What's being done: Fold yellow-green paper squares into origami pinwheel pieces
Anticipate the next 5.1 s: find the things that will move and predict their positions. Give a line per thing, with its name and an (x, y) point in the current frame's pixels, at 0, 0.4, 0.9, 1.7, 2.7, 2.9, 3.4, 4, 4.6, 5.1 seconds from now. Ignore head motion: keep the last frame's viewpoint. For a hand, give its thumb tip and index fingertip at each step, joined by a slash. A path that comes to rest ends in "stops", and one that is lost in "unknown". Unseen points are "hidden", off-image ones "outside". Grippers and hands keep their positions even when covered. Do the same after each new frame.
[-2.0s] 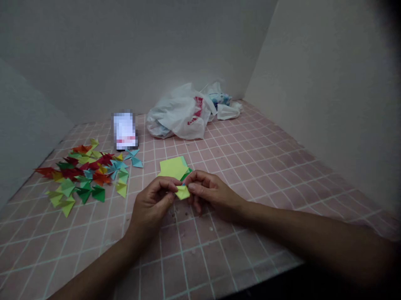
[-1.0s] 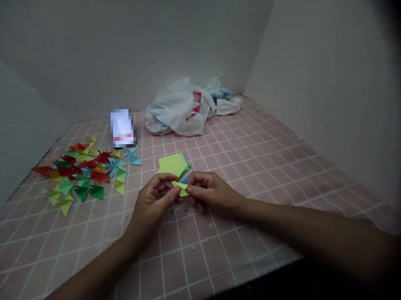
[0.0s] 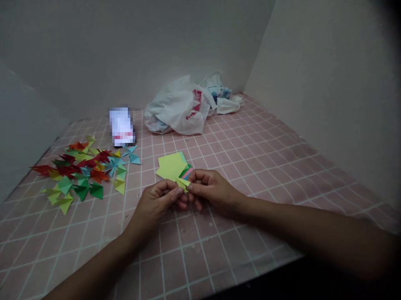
folded yellow-green origami paper: (183, 184) (184, 186) (184, 193) (181, 192) (182, 193) (182, 193) (183, 190) (182, 192) stops
left hand: (185, 188)/(183, 194) (185, 189)/(179, 197) (182, 186)/(179, 188) (178, 184)/(176, 191) (182, 187)/(178, 188) (182, 187)/(178, 189) (182, 187)/(179, 189) (180, 184)/(179, 193) (177, 182)/(179, 189) (178, 183)/(175, 196)
right hand: (184, 187)/(190, 188) (183, 188)/(186, 186) (185, 190)/(190, 189) (187, 192)/(184, 196) (183, 195)/(183, 189) (182, 193)/(187, 196) (183, 191)/(191, 195) (185, 193)/(193, 200) (182, 193)/(191, 197) (183, 190)/(189, 200)

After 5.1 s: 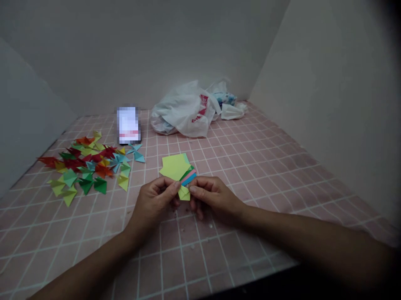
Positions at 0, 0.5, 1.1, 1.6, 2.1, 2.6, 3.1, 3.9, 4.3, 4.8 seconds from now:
folded yellow-green origami paper: (184, 193) (186, 188) (187, 185) (186, 187) (185, 193) stops
left hand: (182, 182)/(178, 195) (185, 186)/(186, 194) (190, 193)/(182, 186) (190, 193)/(185, 187) (187, 189)/(184, 183) (189, 191)/(182, 188) (187, 191)/(182, 190) (188, 190)/(185, 188) stops
right hand: (187, 189)/(192, 200) (188, 186)/(196, 196) (189, 185)/(195, 190) (187, 188)/(192, 192) stops

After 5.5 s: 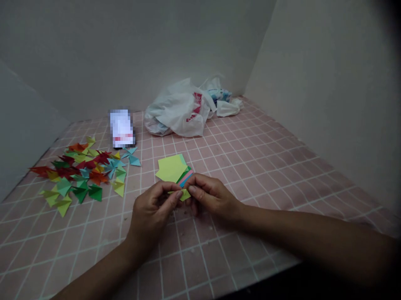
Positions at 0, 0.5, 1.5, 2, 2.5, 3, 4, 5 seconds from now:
left hand: (180, 192)/(181, 192) (181, 198)/(184, 198) (183, 196)/(180, 190) (181, 195)/(181, 193) (183, 196)/(180, 192) (180, 196)/(180, 195) (179, 200)/(182, 201) (183, 190)/(183, 200)

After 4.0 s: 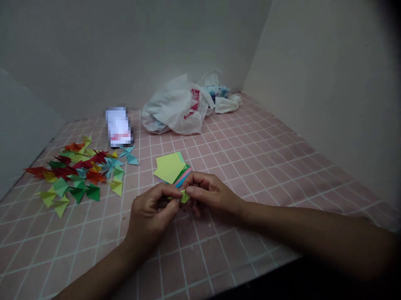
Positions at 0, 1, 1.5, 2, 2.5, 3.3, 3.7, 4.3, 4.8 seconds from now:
folded yellow-green origami paper: (184, 197) (184, 194) (185, 197) (183, 197) (182, 194) (182, 197) (182, 195) (182, 189) (185, 191)
left hand: (177, 199)/(180, 199) (181, 189)/(181, 198) (183, 190)/(183, 199) (179, 186)/(177, 196) (179, 186)/(179, 195) (178, 186)/(179, 196) (178, 185)/(179, 194) (184, 196)/(178, 187) (182, 196)/(180, 195)

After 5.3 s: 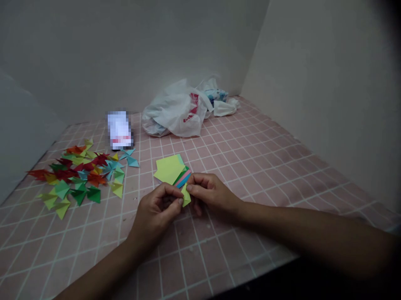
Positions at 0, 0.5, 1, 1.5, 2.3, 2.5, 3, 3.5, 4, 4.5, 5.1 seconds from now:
folded yellow-green origami paper: (185, 196) (185, 197) (184, 199) (185, 199) (182, 194) (183, 194) (183, 193) (184, 195) (187, 199) (180, 193) (179, 190)
left hand: (183, 199)/(181, 200) (182, 200)/(181, 203) (182, 201)/(180, 203) (181, 198)/(181, 199) (181, 191)/(181, 203) (183, 192)/(182, 203) (185, 195)/(181, 203) (186, 196)/(182, 206) (188, 200)/(183, 212) (180, 190)/(179, 195) (176, 186)/(173, 198)

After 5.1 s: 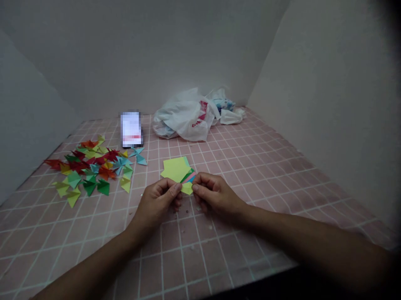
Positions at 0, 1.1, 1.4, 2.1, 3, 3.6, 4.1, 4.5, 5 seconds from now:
left hand: (184, 185)/(180, 195) (184, 187)/(181, 198) (186, 190)/(183, 199) (187, 189)/(184, 197) (187, 189)/(185, 198) (188, 190)/(185, 199) (188, 190)/(182, 198) (188, 190)/(185, 200) (190, 192)/(186, 203)

